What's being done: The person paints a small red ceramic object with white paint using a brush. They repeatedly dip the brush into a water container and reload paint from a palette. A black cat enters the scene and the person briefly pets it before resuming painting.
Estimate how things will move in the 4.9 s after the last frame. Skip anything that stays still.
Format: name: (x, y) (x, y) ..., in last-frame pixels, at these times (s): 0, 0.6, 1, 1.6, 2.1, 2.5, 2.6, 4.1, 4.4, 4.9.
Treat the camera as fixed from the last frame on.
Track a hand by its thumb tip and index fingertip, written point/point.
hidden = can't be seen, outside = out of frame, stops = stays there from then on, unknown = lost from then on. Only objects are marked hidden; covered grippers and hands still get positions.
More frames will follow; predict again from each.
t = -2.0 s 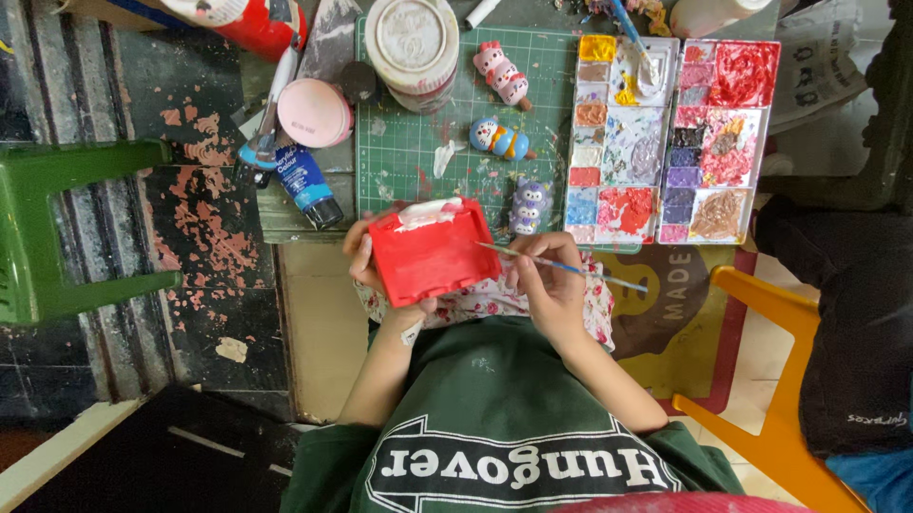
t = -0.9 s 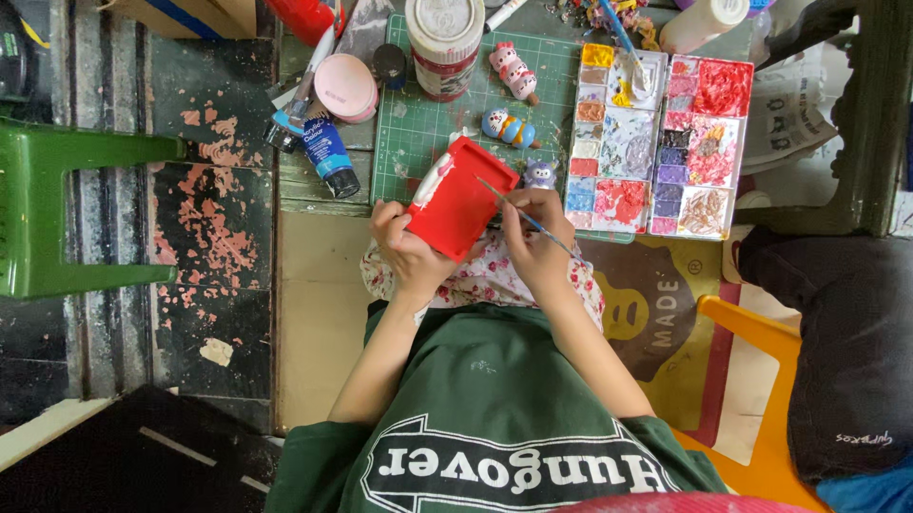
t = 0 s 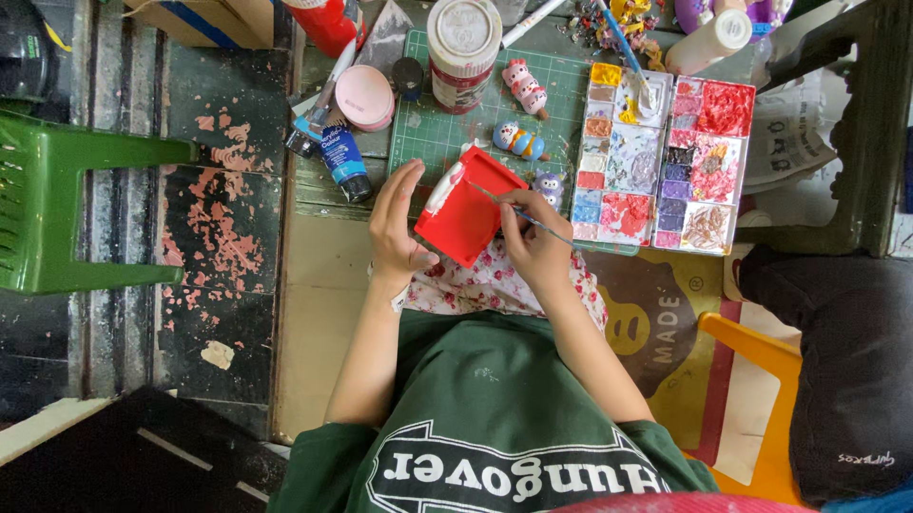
thin blue-handled paintbrush: (522, 214) (521, 213) (529, 222) (777, 147) (777, 164) (777, 165) (780, 164) (560, 261) (522, 260) (513, 255)
left hand: (441, 255)/(417, 162) (449, 255)/(421, 166) (450, 253)/(419, 164) (470, 260)/(430, 165) (466, 263)/(431, 172) (466, 267)/(432, 174) (467, 266)/(432, 174) (467, 263)/(434, 178) (482, 266)/(438, 181) (484, 266)/(439, 182)
right hand: (504, 201)/(506, 195) (504, 204)/(506, 197) (525, 213)/(526, 207) (766, 107)/(765, 114) (770, 129)/(764, 139) (767, 134)/(760, 138) (772, 133)/(764, 135) (543, 247)/(546, 246) (502, 254)/(507, 247) (499, 252)/(501, 245)

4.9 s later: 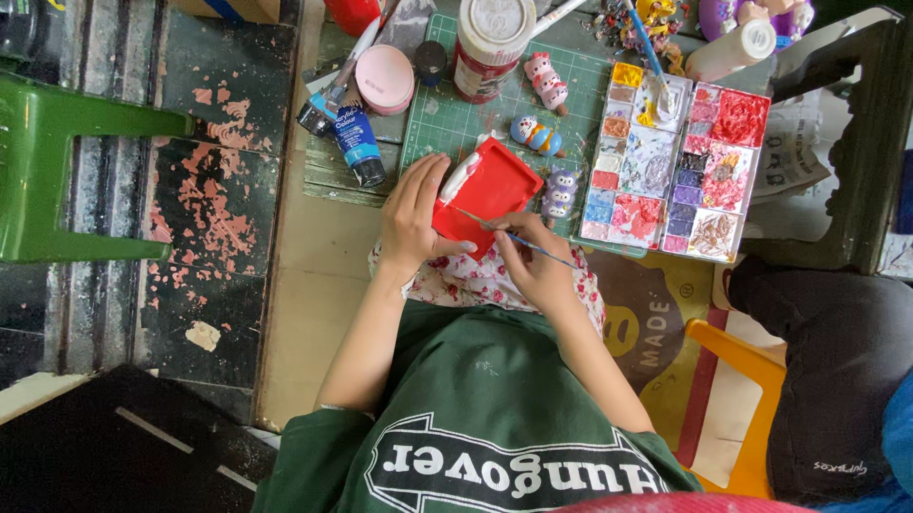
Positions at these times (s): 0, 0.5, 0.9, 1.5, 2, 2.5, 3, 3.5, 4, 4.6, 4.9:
thin blue-handled paintbrush: (514, 237) (511, 232) (511, 233) (521, 227) (514, 232) (558, 222) (776, 167) (777, 156) (767, 155) (772, 164) (771, 165)
right hand: (499, 233)/(503, 226) (497, 230)/(498, 221) (496, 231)/(497, 222) (507, 222)/(510, 218) (501, 228)/(502, 222) (543, 210)/(547, 204) (780, 135)/(778, 139) (775, 133)/(777, 137) (766, 133)/(770, 136) (764, 138)/(767, 139) (772, 137)/(773, 138)

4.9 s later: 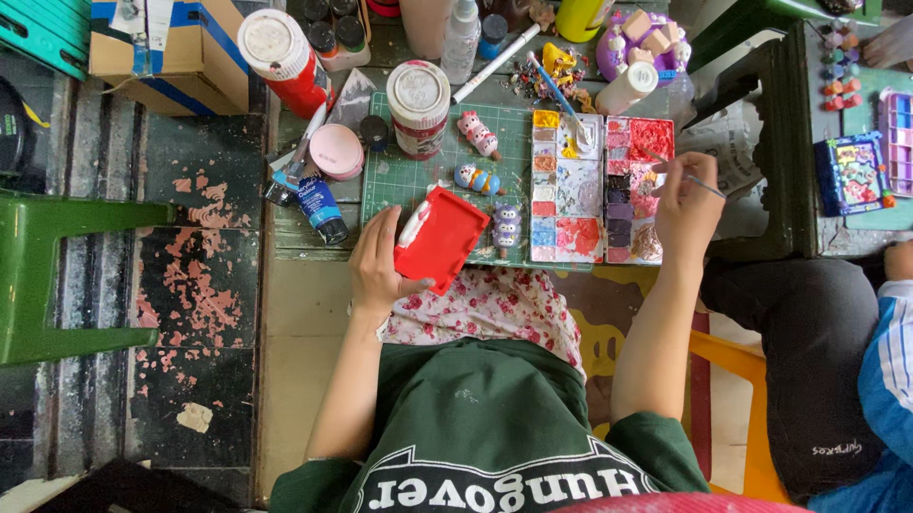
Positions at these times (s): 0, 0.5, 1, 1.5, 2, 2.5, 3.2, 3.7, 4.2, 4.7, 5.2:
thin blue-handled paintbrush: (686, 175) (665, 223) (497, 250) (488, 246) (485, 252) (483, 254) (483, 256) (480, 259) (479, 262) (479, 265) (473, 273)
right hand: (681, 152)/(682, 153) (645, 199)/(646, 202) (488, 245)/(488, 235) (482, 245)/(481, 232) (479, 250)/(477, 241) (477, 252)/(477, 242) (475, 254)/(475, 244) (472, 257)/(471, 247) (472, 261)/(471, 252) (473, 261)/(472, 253) (466, 273)/(464, 262)

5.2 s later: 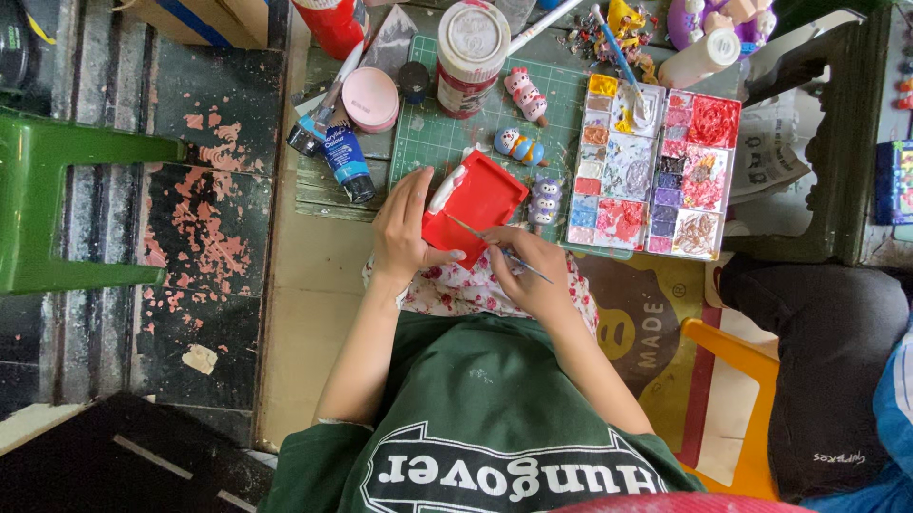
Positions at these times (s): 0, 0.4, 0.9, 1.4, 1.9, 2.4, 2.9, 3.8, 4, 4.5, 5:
thin blue-handled paintbrush: (499, 249) (494, 251) (492, 253) (507, 243) (493, 255) (494, 258) (518, 244) (520, 220) (521, 219) (531, 230) (532, 232)
right hand: (492, 248)/(491, 237) (490, 252)/(488, 241) (487, 251)/(486, 243) (497, 240)/(499, 231) (488, 254)/(486, 245) (486, 255)/(484, 246) (511, 239)/(507, 230) (512, 214)/(513, 204) (511, 216)/(513, 204) (523, 222)/(525, 213) (522, 224)/(525, 213)

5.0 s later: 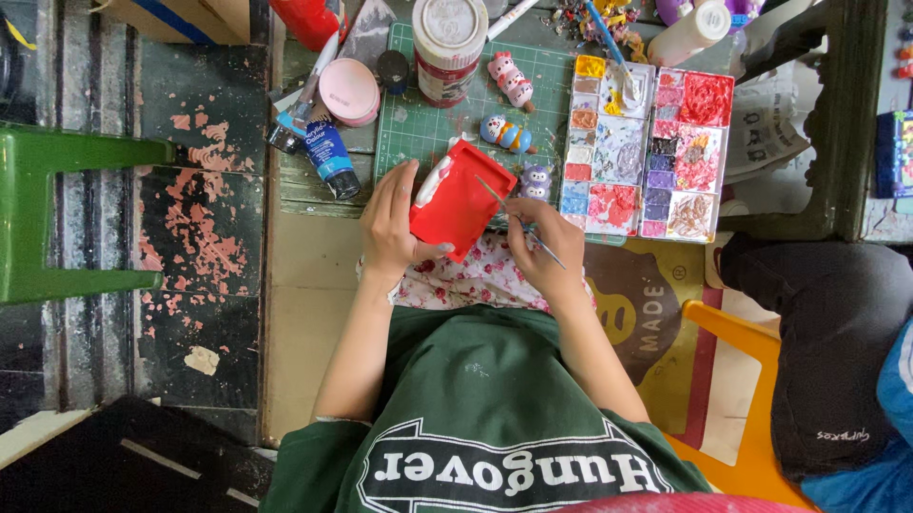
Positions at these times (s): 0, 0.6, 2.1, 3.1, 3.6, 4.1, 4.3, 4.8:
thin blue-handled paintbrush: (522, 224) (512, 212) (508, 221) (490, 237) (511, 224) (503, 221) (502, 222) (509, 219)
right hand: (512, 216)/(514, 204) (505, 206)/(508, 196) (499, 217)/(501, 207) (485, 236)/(482, 228) (500, 216)/(499, 213) (497, 215)/(494, 214) (496, 217)/(494, 214) (501, 213)/(500, 210)

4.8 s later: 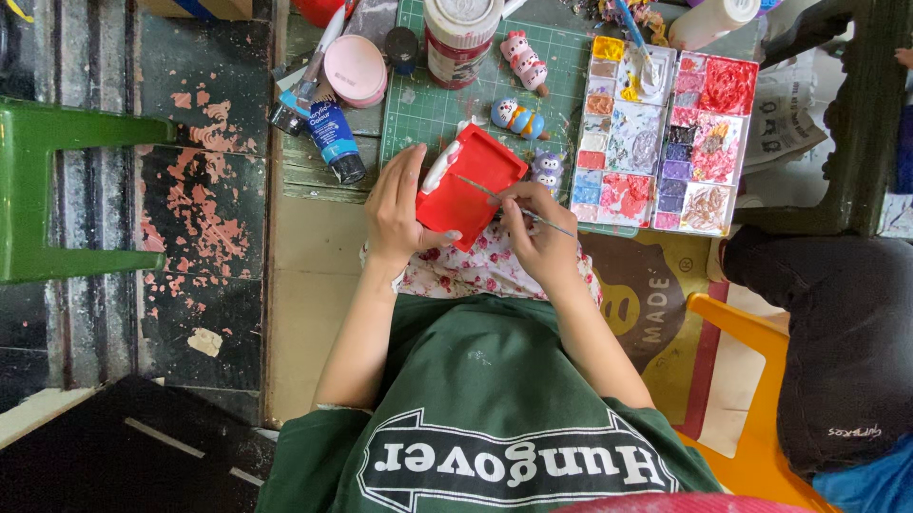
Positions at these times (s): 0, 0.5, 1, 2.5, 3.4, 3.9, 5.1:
thin blue-handled paintbrush: (516, 207) (516, 211) (503, 225) (525, 187) stops
right hand: (509, 200)/(507, 197) (509, 205)/(507, 202) (495, 217)/(494, 214) (517, 180)/(516, 177) stops

